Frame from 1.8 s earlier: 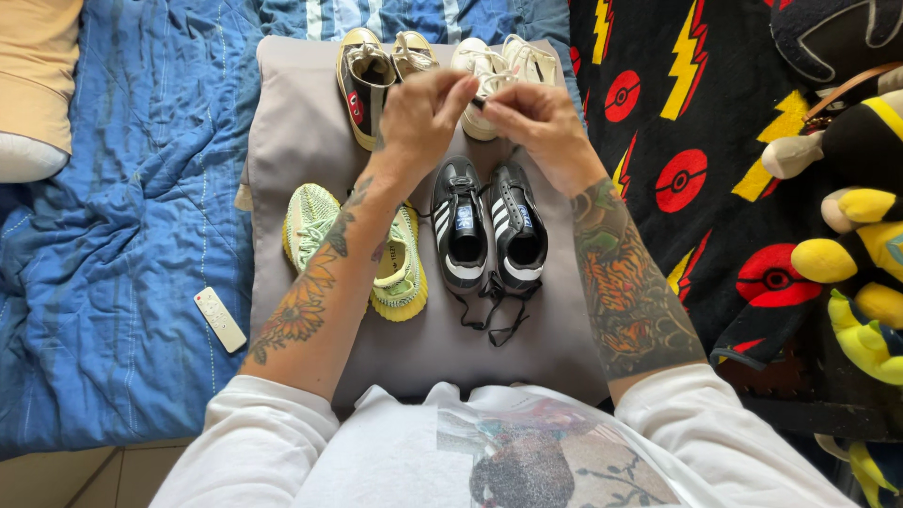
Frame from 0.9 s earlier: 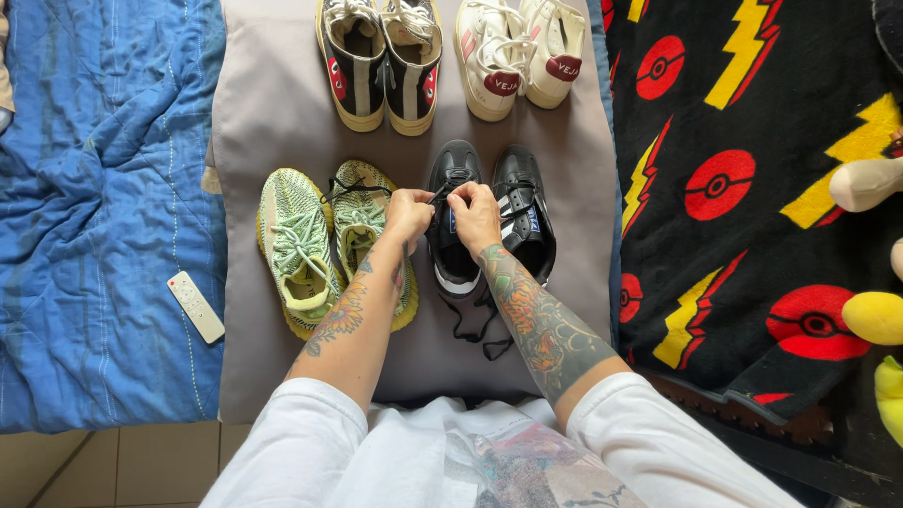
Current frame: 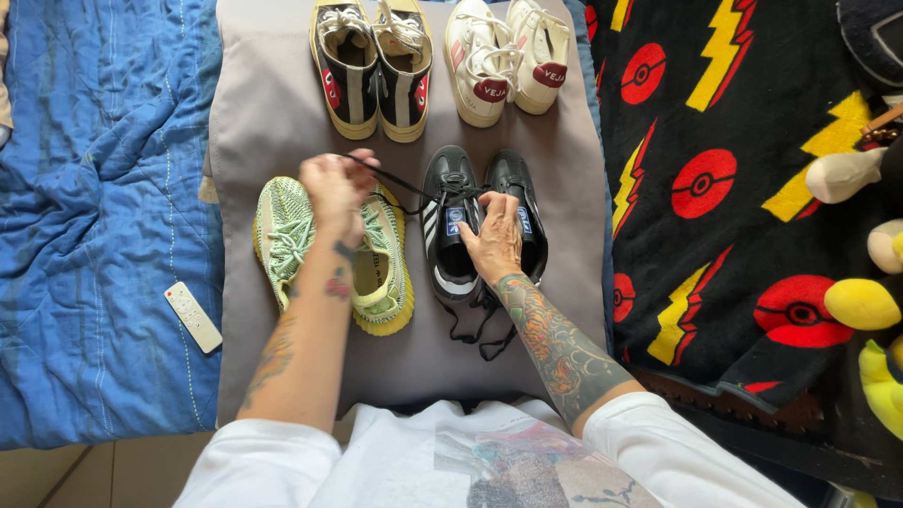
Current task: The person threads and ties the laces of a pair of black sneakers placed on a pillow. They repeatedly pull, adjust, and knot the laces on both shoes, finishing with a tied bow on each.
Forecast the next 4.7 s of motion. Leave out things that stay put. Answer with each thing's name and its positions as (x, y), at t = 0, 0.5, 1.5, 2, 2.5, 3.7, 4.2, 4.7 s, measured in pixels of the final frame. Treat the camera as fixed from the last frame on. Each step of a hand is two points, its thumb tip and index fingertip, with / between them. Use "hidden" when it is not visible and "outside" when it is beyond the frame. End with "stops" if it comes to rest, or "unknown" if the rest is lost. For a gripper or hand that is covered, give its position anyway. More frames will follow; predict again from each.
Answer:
black shoelace: (399, 185) (367, 205) (454, 192) (450, 195) (456, 197) (443, 198) (454, 188) (459, 193)
left hand: (330, 157)/(338, 159) (250, 161)/(250, 166) (440, 206)/(439, 194) (437, 205)/(432, 203) (447, 207)/(441, 202) (440, 201)/(430, 201) (444, 198)/(431, 183) (449, 203)/(449, 191)
right hand: (458, 223)/(484, 194) (460, 225)/(481, 219) (476, 188)/(475, 183) (463, 200)/(460, 194) (465, 190)/(469, 190) (473, 225)/(487, 219) (477, 201)/(478, 186) (470, 194)/(470, 188)

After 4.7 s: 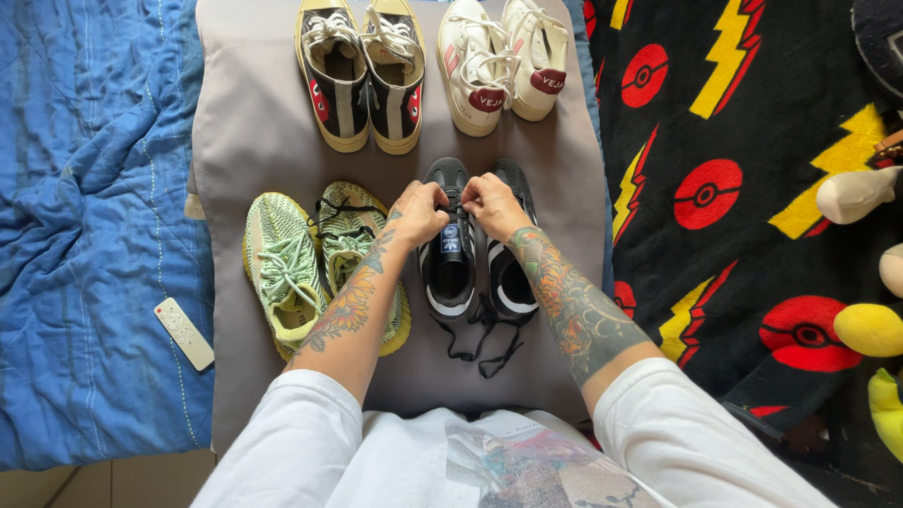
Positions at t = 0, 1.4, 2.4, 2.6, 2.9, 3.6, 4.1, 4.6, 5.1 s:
black sneaker with white stripes: (449, 240) (446, 239) (452, 243) (450, 241) (451, 245) (444, 281) (443, 267) (444, 285) (444, 285)
black shoelace: (453, 206) (450, 205) (436, 214) (433, 215) (416, 215) (436, 182) (452, 165) (452, 186) (478, 189)
left hand: (443, 217)/(443, 204) (446, 215)/(443, 208) (425, 225)/(417, 233) (417, 229)/(413, 232) (399, 218)/(401, 212) (419, 160)/(441, 158) (446, 204)/(449, 196) (477, 161)/(484, 163) (540, 132)/(541, 145)
right hand: (464, 207)/(465, 200) (458, 204)/(470, 205) (466, 218)/(476, 218) (464, 218)/(473, 218) (443, 213)/(435, 200) (428, 198)/(423, 195) (453, 135)/(445, 130) (528, 121)/(524, 99) (594, 113)/(543, 91)

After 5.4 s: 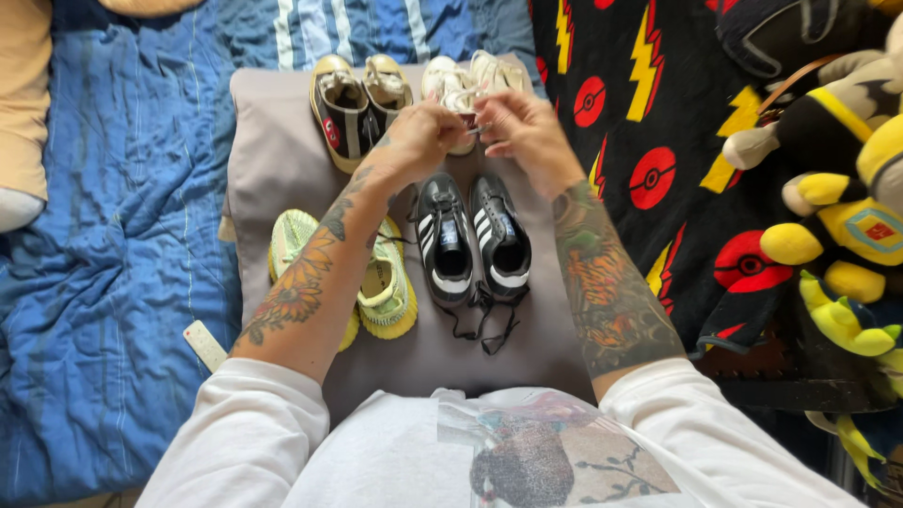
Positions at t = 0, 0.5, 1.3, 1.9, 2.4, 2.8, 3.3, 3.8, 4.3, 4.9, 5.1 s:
black shoelace: (442, 169) (458, 217) (465, 222) (536, 205) (551, 208) (459, 216) (460, 219) (460, 224) (463, 222) (477, 193) (486, 186)
left hand: (461, 135)/(463, 132) (460, 228)/(459, 226) (463, 223)/(457, 223) (428, 215)/(436, 196) (453, 245)/(432, 222) (442, 236)/(445, 214) (438, 225)/(437, 212) (435, 224)/(442, 213) (441, 223)/(442, 214) (475, 211)/(478, 196) (481, 200)/(478, 190)
right hand: (492, 110)/(479, 113) (476, 233)/(469, 225) (477, 215)/(477, 220) (628, 181)/(624, 183) (653, 185)/(663, 182) (468, 227)/(466, 221) (471, 224)/(472, 222) (463, 227)/(468, 234) (465, 227)/(468, 223) (486, 197)/(493, 202) (495, 181)/(504, 186)

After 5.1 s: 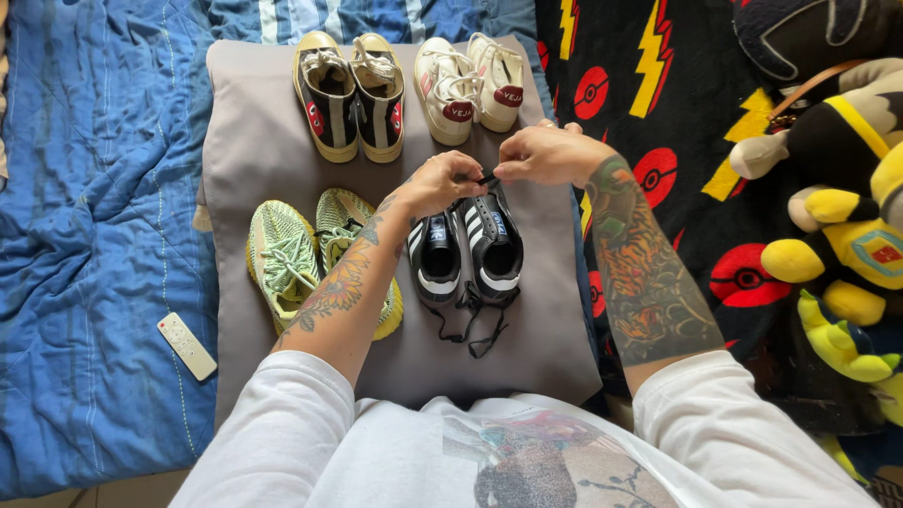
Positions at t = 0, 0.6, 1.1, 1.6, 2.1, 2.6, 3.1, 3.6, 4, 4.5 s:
black shoelace: (487, 179) (487, 203) (482, 196) (420, 189) (415, 188) (403, 189) (374, 190) (420, 182) (428, 173) (428, 173)
left hand: (481, 193)/(478, 183) (476, 208)/(475, 210) (445, 206)/(447, 195) (423, 229)/(421, 225) (420, 232)/(422, 225) (385, 202)/(387, 204) (280, 153)/(280, 153) (423, 233)/(418, 229) (425, 238)/(409, 204) (425, 266)/(416, 216)
right hand: (498, 175)/(506, 180) (543, 142)/(526, 146) (489, 152)/(489, 143) (439, 223)/(445, 204) (432, 222)/(442, 206) (439, 217)/(441, 205) (469, 220)/(466, 217) (449, 225)/(461, 211) (454, 238)/(464, 218) (447, 243)/(444, 233)

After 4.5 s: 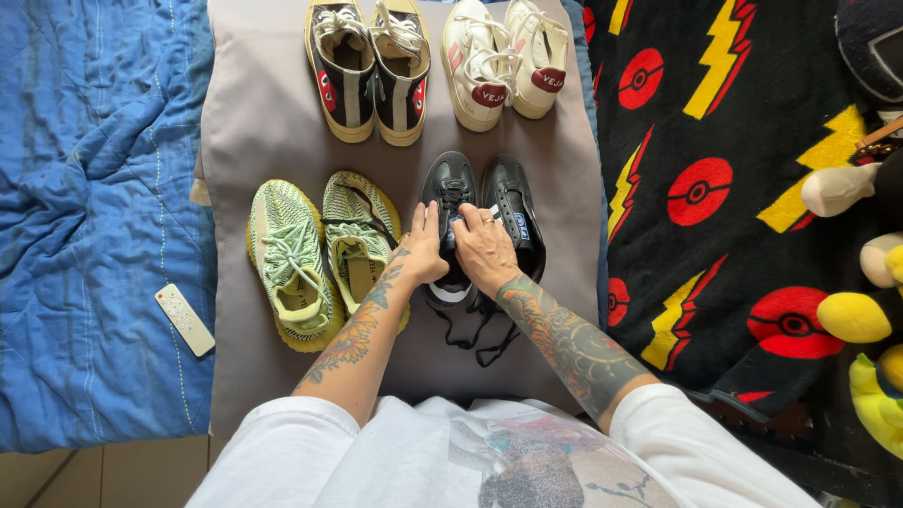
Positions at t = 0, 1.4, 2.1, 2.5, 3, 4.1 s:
black sneaker with white stripes: (450, 230) (443, 221) (471, 159) (498, 184) (475, 165) (472, 199)
black shoelace: (440, 202) (440, 202) (440, 202) (440, 202) (464, 200) (442, 236)
left hand: (433, 259)/(427, 201) (456, 230)/(475, 226) (467, 190)/(476, 179) (442, 226)/(455, 199) (401, 151)/(469, 138) (426, 191)/(464, 178)
right hand: (461, 239)/(458, 229) (468, 225)/(471, 222) (481, 54)/(483, 48) (563, 58)/(542, 70) (449, 165)/(435, 137) (500, 160)/(512, 134)

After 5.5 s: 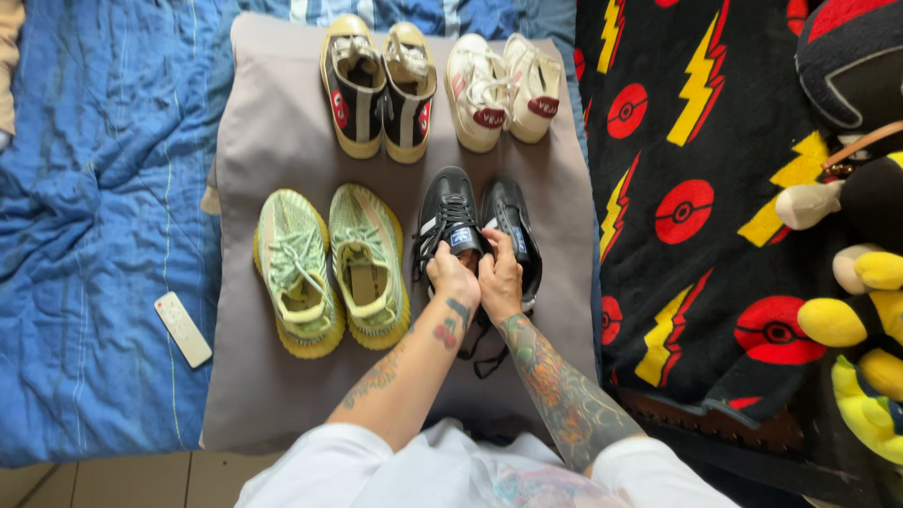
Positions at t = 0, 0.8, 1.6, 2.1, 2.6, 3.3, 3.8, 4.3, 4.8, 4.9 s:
black shoelace: (439, 222) (442, 207) (399, 263) (360, 256) (447, 239) (472, 230) (478, 228) (479, 220) (524, 228) (540, 227)
left hand: (438, 237)/(450, 234) (435, 209)/(425, 209) (406, 201)/(408, 193) (357, 134)/(371, 126) (435, 166)/(439, 161) (464, 213)/(458, 213) (460, 230)/(462, 231) (467, 231)/(465, 230) (439, 250)/(430, 202) (437, 246)/(422, 205)
right hand: (488, 250)/(487, 226) (463, 248)/(469, 228) (411, 204)/(412, 196) (408, 151)/(402, 144) (490, 133)/(485, 128) (473, 205)/(471, 206) (485, 240)/(477, 228) (482, 233)/(473, 230) (572, 218)/(567, 217) (612, 223)/(607, 221)

